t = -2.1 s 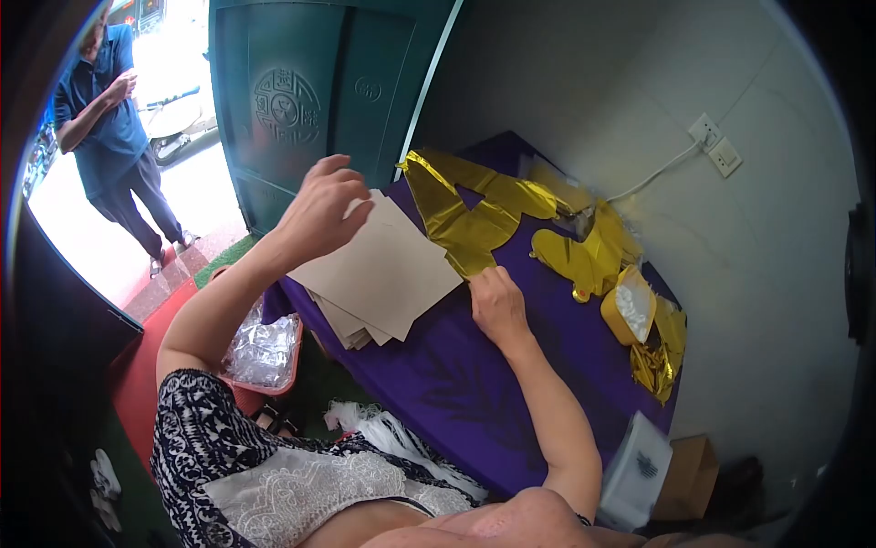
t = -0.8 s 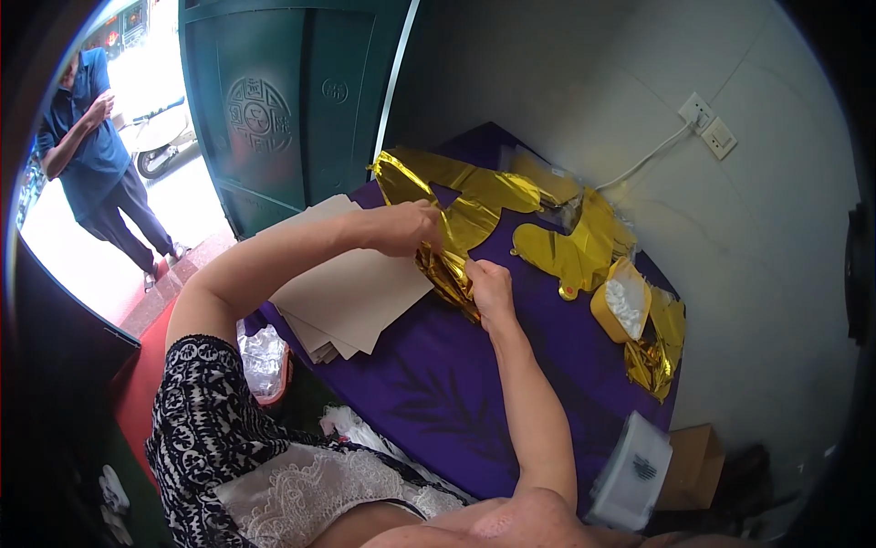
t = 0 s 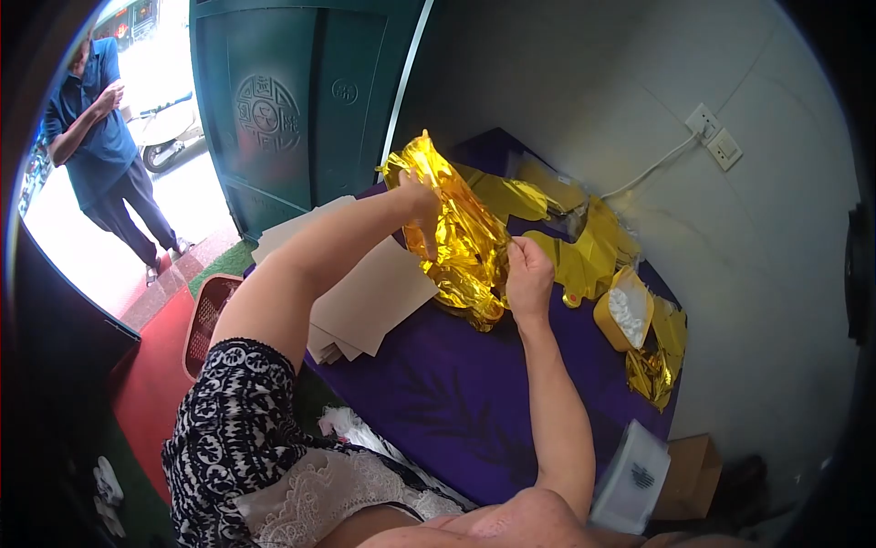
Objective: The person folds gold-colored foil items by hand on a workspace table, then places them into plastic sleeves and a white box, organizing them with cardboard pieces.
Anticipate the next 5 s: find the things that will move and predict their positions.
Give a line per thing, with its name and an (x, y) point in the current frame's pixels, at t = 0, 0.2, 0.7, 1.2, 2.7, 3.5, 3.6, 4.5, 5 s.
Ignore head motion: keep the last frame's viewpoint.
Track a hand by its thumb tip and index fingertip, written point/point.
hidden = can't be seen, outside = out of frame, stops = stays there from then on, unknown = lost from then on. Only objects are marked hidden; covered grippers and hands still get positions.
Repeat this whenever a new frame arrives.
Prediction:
gold foil letter A balloon: (465, 233) (527, 206) (593, 326) (474, 364) (480, 414) (469, 415) stops
left hand: (430, 261)/(439, 198) (430, 257)/(440, 187) (434, 257)/(440, 188) (481, 286)/(474, 272) (470, 427)/(512, 388) (499, 227)/(490, 237) (496, 229)/(488, 239) (507, 233)/(501, 242) (511, 245)/(510, 242)
right hand: (517, 243)/(512, 244) (586, 243)/(580, 241) (636, 445)/(638, 433) (426, 455)/(432, 438) (539, 425)/(552, 395) (512, 271)/(513, 265) (511, 266)/(513, 260) (525, 257)/(526, 265) (527, 248)/(527, 257)

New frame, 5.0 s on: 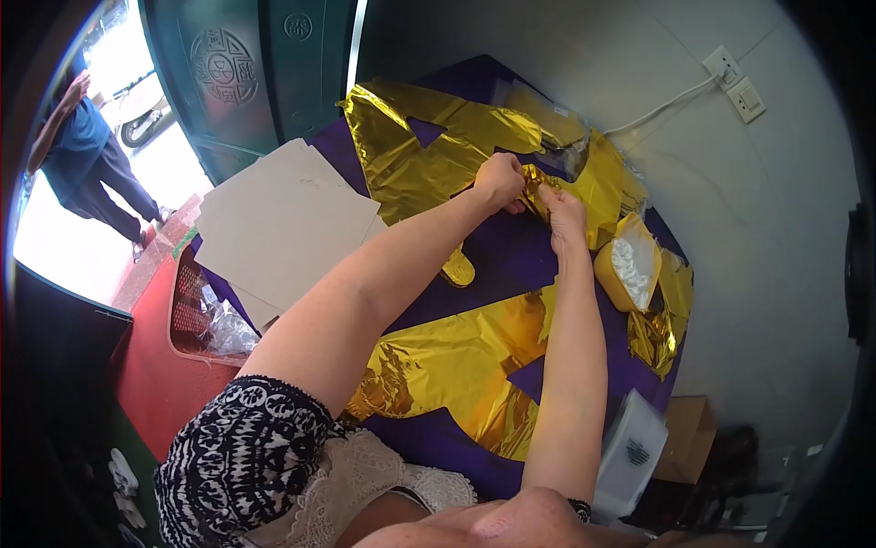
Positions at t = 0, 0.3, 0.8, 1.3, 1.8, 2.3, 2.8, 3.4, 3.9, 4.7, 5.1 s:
gold foil letter T balloon: (589, 195) (589, 192) (590, 190) (588, 189) (588, 190) (590, 192) (592, 190) (594, 172) (657, 189) (582, 345) (584, 343)
left hand: (522, 183)/(521, 179) (529, 173)/(521, 184) (523, 179)/(520, 185) (522, 166)/(517, 177) (527, 168)/(519, 181) (539, 174)/(523, 184) (521, 181)/(517, 184) (576, 227)/(578, 217) (589, 218)/(605, 178) (603, 189)/(602, 160) (582, 218)/(564, 214)
right hand: (541, 186)/(540, 196) (546, 190)/(540, 193) (549, 192)/(549, 192) (532, 196)/(531, 195) (541, 193)/(536, 196) (536, 192)/(535, 196) (544, 191)/(543, 190) (614, 158)/(623, 136) (707, 189)/(720, 171) (677, 466)/(705, 453) (642, 402)/(663, 383)

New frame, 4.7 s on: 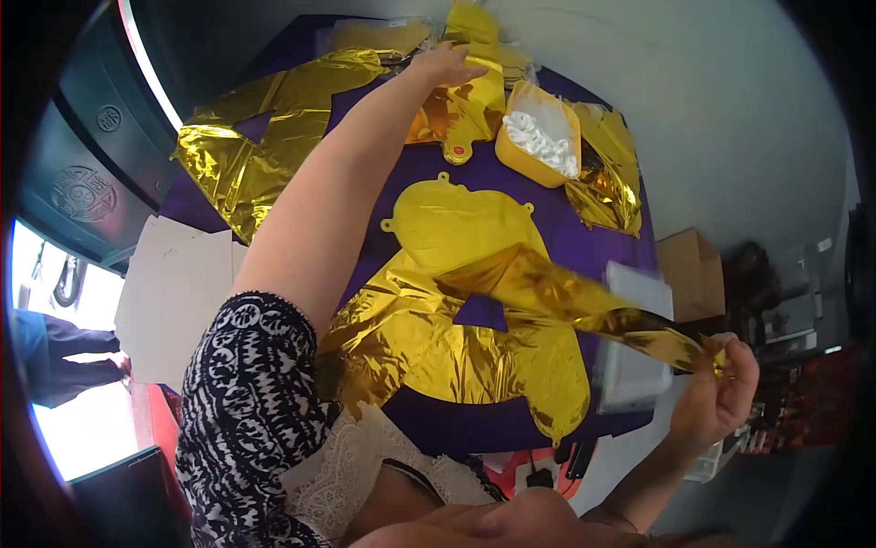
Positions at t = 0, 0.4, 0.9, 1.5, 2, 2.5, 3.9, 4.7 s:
gold foil letter T balloon: (513, 267) (516, 264) (487, 256) (477, 259) (477, 259) (473, 258) (475, 249) (472, 238)
left hand: (481, 74)/(466, 47) (464, 115)/(445, 122) (441, 234)/(456, 278) (423, 257)/(429, 259) (423, 252)/(429, 253) (410, 254)/(416, 252) (428, 233)/(420, 219) (542, 195)/(534, 181)
right hand: (699, 365)/(730, 342) (627, 294)/(643, 262) (466, 325)/(460, 295) (554, 272)/(557, 250) (560, 276)/(558, 254) (561, 280)/(561, 257) (535, 271)/(528, 250) (611, 200)/(609, 195)

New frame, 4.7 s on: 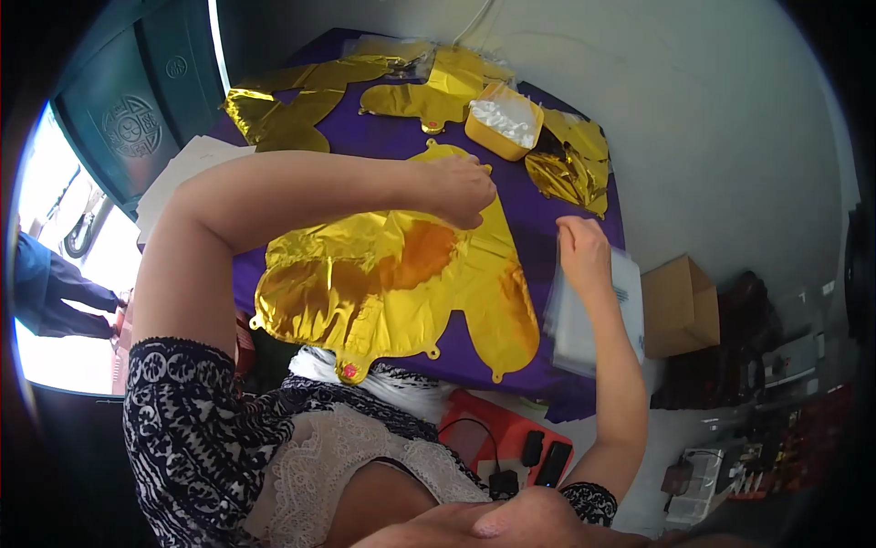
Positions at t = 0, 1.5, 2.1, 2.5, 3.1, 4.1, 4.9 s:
gold foil hook-shaped letter balloon: (568, 170) (649, 142) (522, 200) (344, 195) hidden (468, 354) (429, 408)
left hand: (467, 220)/(462, 200) (551, 116)/(524, 142) (503, 51)/(516, 54) (461, 20)/(493, 2) (525, 50)/(602, 162) (489, 243)/(485, 244) (346, 371)/(347, 365)
right hand: (562, 229)/(561, 222) (679, 128)/(677, 107) (654, 204)/(617, 162) (628, 161)/(573, 128) unknown

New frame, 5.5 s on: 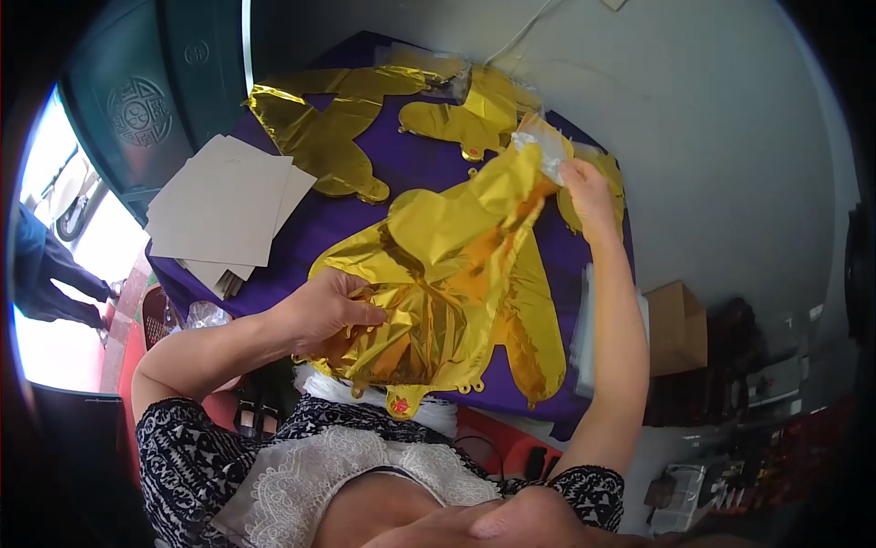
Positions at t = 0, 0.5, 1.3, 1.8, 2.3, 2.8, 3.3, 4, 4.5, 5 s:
gold foil hook-shaped letter balloon: (445, 281) (444, 316) (448, 313) (448, 315) (446, 319) (444, 313) (425, 311) (425, 311) (425, 311) (404, 318)
left hand: (389, 317)/(395, 310) (374, 323)/(375, 323) (372, 314)/(365, 320) (383, 323)/(375, 326) (377, 326)/(369, 330) (379, 329)/(369, 331) (384, 340)/(388, 320) (388, 362)/(394, 348) (274, 341)/(274, 342) (327, 356)/(327, 365)
right hand: (562, 168)/(564, 168) (592, 341)/(583, 332) (573, 402)/(562, 393) (538, 395)/(533, 390) (462, 391)/(473, 362) (454, 391)/(463, 366) (453, 392)/(459, 365) (430, 346)/(441, 299) stops

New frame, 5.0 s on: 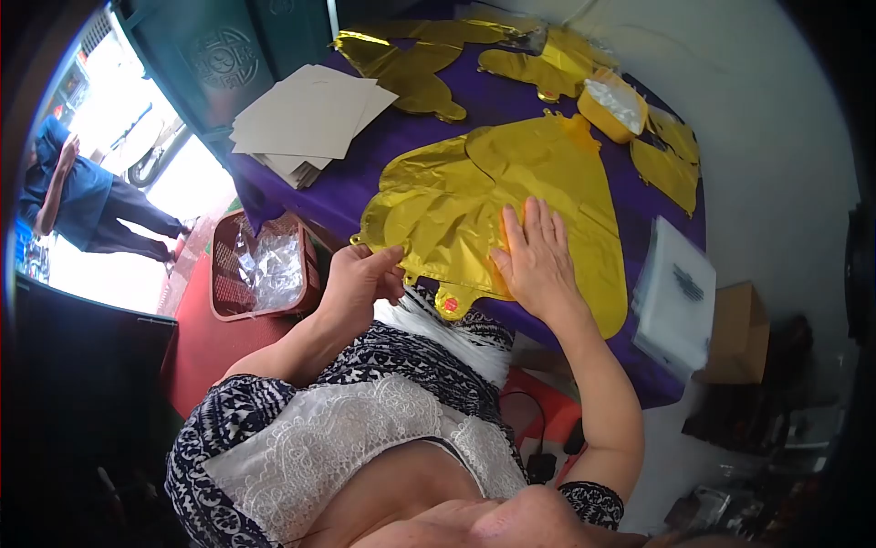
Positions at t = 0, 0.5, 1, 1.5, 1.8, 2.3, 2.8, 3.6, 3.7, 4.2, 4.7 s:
gold foil letter A balloon: (586, 233) (586, 233) (586, 233) (586, 233) (586, 233) (586, 233) (586, 233) (452, 185) (451, 184) (445, 180) (453, 180)
gold foil letter T balloon: (453, 299) (456, 293) (460, 292) (486, 269) (483, 270) (482, 272) (487, 272) (481, 253) stops
gold foil hook-shaped letter balloon: (479, 212) (491, 209) (494, 203) (522, 197) (521, 194) (519, 194) (522, 202) (520, 192) stops
left hand: (399, 245)/(397, 258) (400, 216)/(410, 217) (431, 250)/(432, 233) (486, 298)/(492, 269) (459, 243)/(482, 236) (471, 262)/(491, 249) (469, 268)/(489, 251) (418, 150)/(418, 141) (415, 152)/(408, 141) (432, 151)/(427, 146) (475, 146)/(462, 148)
right hand: (494, 252)/(513, 206) (489, 252)/(511, 205) (488, 256)/(512, 207) (494, 263)/(513, 209) (496, 263)/(513, 210) (498, 258)/(515, 211) (545, 235)/(572, 194) (485, 261)/(522, 208) stops

